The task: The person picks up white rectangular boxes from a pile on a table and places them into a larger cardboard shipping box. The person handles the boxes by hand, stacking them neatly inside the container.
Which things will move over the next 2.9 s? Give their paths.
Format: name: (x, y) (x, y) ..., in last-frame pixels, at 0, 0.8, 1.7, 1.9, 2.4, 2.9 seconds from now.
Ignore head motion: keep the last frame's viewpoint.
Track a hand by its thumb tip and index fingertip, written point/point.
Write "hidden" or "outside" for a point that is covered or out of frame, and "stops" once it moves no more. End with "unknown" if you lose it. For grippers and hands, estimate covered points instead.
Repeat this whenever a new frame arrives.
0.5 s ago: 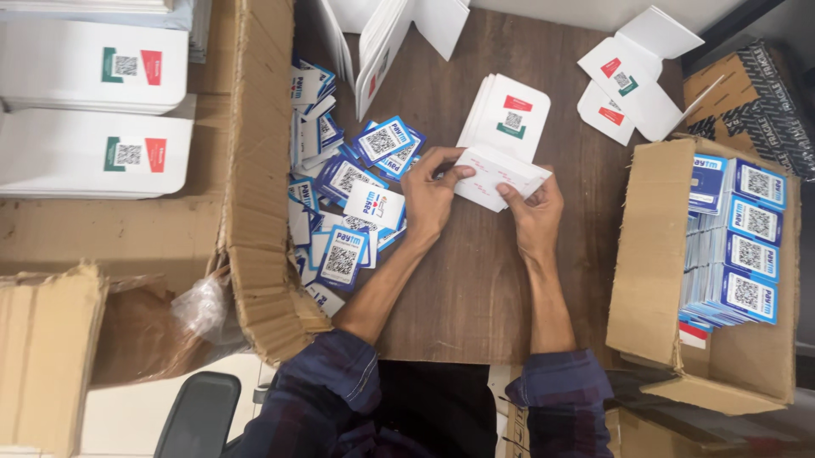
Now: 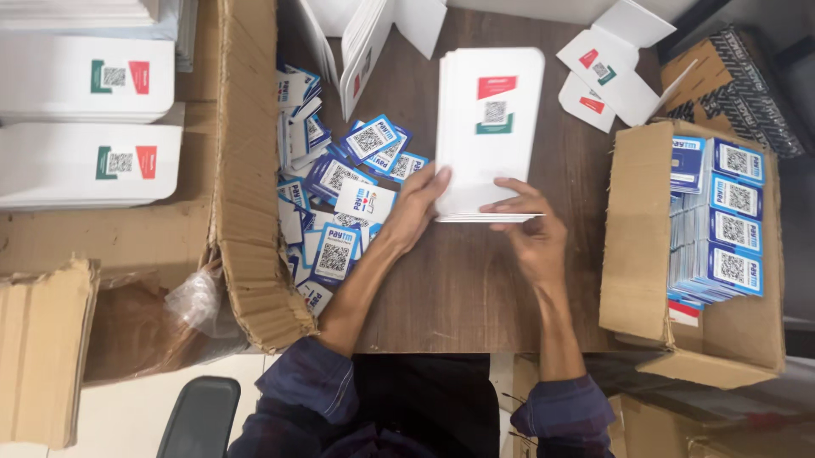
stack of white folded QR cards: (492, 134) (509, 150) (544, 158) (588, 159) (562, 174) (478, 195)
stack of white folded QR cards: hidden (459, 147) (458, 152) (468, 145) (450, 103) (452, 106)
left hand: (439, 168)/(458, 162) (448, 173)/(450, 176) (432, 173)/(438, 174) (435, 166)/(440, 164) (439, 142)/(427, 114) (410, 214)/(404, 151)
right hand: (494, 218)/(505, 209) (513, 176)/(511, 169) (546, 193)/(548, 182) (591, 194)/(599, 187) (606, 197)/(619, 182) (514, 217)/(509, 193)

